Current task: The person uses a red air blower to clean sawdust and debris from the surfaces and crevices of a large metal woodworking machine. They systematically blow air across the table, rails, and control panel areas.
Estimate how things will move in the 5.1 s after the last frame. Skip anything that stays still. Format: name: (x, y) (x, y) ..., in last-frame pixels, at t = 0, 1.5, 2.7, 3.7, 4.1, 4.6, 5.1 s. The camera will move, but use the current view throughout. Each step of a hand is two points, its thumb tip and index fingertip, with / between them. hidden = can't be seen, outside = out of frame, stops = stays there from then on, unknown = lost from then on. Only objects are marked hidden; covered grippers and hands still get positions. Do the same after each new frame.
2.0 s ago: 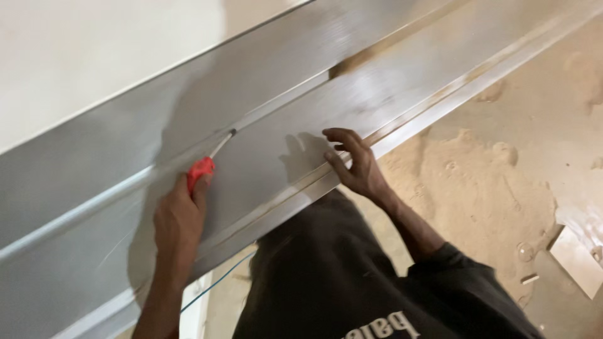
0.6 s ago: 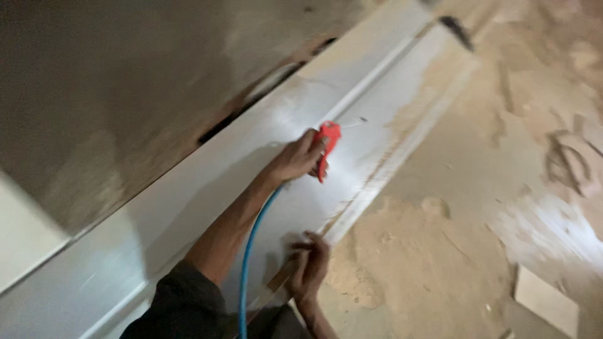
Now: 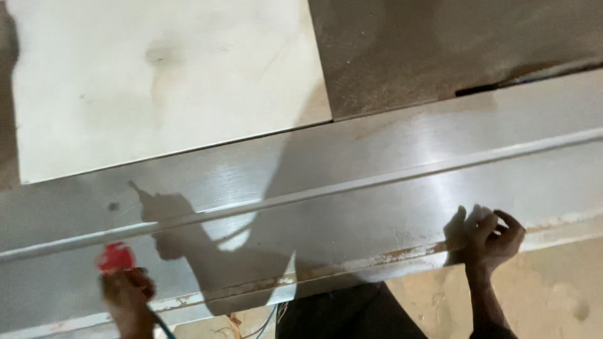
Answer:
red air blow gun with blue hose: (116, 258) outside (349, 157) (142, 238) (93, 289) (219, 263) (386, 257)
long aluminium sliding saw table: (269, 212) (269, 212) (269, 212) (269, 212) (154, 216) (230, 213) (278, 211)
left hand: (110, 259)/(128, 262) outside (364, 171)/(338, 163) (164, 288)/(158, 300) (139, 301)/(129, 317) (140, 298)/(125, 320) (143, 316)/outside
right hand: (496, 217)/(500, 216) (546, 195)/(545, 191) (515, 181)/(519, 156) (141, 245)/(147, 241) (92, 296)/(116, 285) (222, 276)/(232, 260) (384, 273)/(401, 267)

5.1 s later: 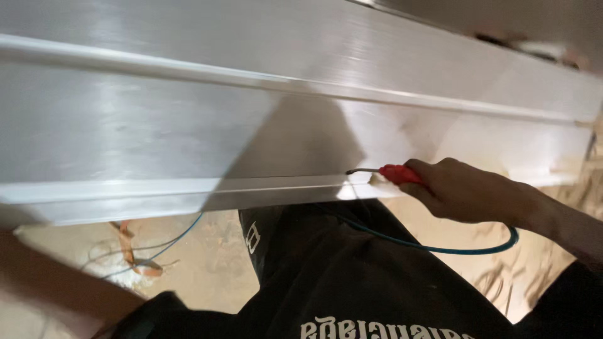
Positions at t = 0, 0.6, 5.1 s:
red air blow gun with blue hose: (399, 174) (484, 196) (553, 150)
long aluminium sliding saw table: (264, 99) (375, 106) hidden
left hand: (3, 203)/outside (296, 143)/(273, 123) unknown
right hand: (400, 189)/(407, 187) (491, 217)/(472, 193) (559, 149)/(536, 156)

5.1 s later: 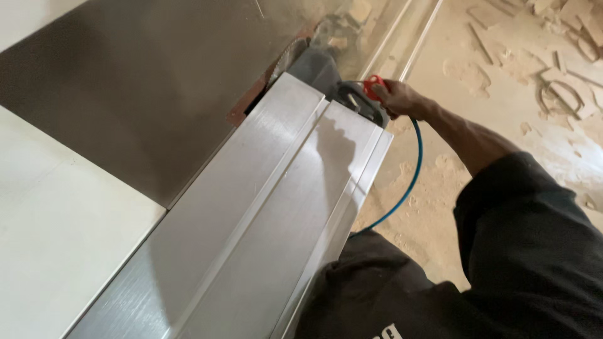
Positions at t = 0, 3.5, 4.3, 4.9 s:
red air blow gun with blue hose: (374, 88) (373, 52) (368, 48) (367, 48)
right hand: (373, 87)/(375, 98) (376, 58)/(376, 44) (366, 54)/(371, 39) (364, 55)/(369, 39)

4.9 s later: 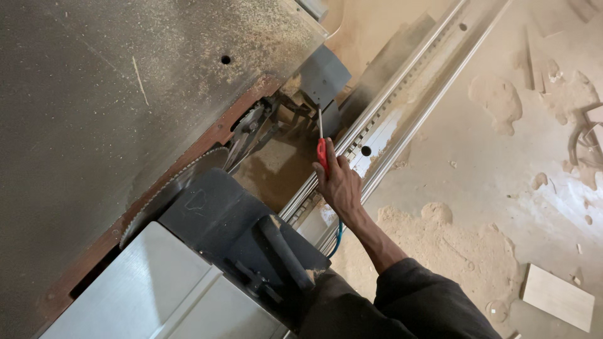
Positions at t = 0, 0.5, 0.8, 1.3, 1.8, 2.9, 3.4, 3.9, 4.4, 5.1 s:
red air blow gun with blue hose: (322, 153) (300, 148) (244, 165) (209, 203) (274, 252) (360, 215) (383, 105) (443, 41) (403, 191) (413, 238)
right hand: (314, 165)/(329, 139) (292, 162)/(302, 133) (252, 176)/(252, 145) (214, 209)/(219, 211) (273, 281)/(264, 248) (354, 223)/(361, 200) (379, 110)/(383, 97) (438, 39)/(440, 36) (409, 195)/(393, 202) (431, 241)/(400, 234)

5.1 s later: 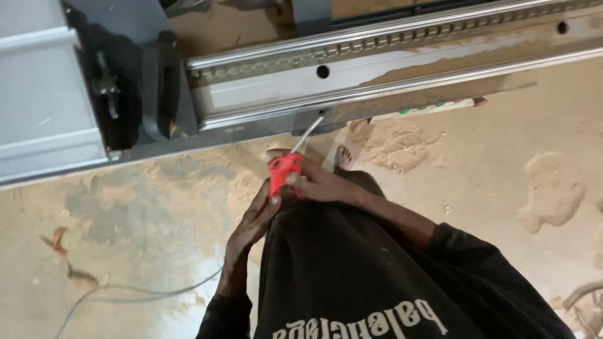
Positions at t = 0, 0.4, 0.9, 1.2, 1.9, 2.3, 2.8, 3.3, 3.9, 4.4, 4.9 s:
red air blow gun with blue hose: (285, 173) (203, 194) (258, 149) (285, 139) (334, 127) (395, 114) (355, 129) (404, 97) (593, 28) outside outside
left hand: (274, 196)/(275, 176) (201, 208)/(209, 201) (253, 159)/(258, 159) (282, 147)/(284, 148) (332, 137)/(328, 132) (393, 125)/(389, 120) (357, 134)/(365, 142) (404, 107)/(395, 106) (594, 36)/(584, 28) outside outside
right hand: (287, 178)/(274, 157) (341, 158)/(338, 154) (367, 117)/(364, 101) (385, 96)/(371, 91) (411, 95)/(391, 99) (498, 83)/(483, 82) outside/(591, 53) outside outside outside outside

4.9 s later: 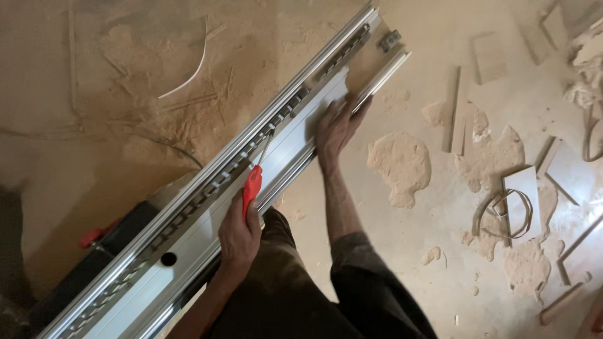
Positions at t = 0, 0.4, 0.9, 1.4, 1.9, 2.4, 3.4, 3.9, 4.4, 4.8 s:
red air blow gun with blue hose: (252, 186) (290, 150) (332, 116) (310, 223) (196, 275) outside outside outside outside outside
left hand: (254, 204)/(244, 186) (292, 165)/(280, 149) (333, 128)/(324, 116) (305, 245)/(307, 218) (206, 296)/(192, 272) outside outside outside outside outside
right hand: (334, 105)/(359, 93) (372, 68)/(390, 57) (385, 69)/(396, 55) (339, 117)/(349, 96) (272, 133)/(277, 108) outside outside outside outside outside

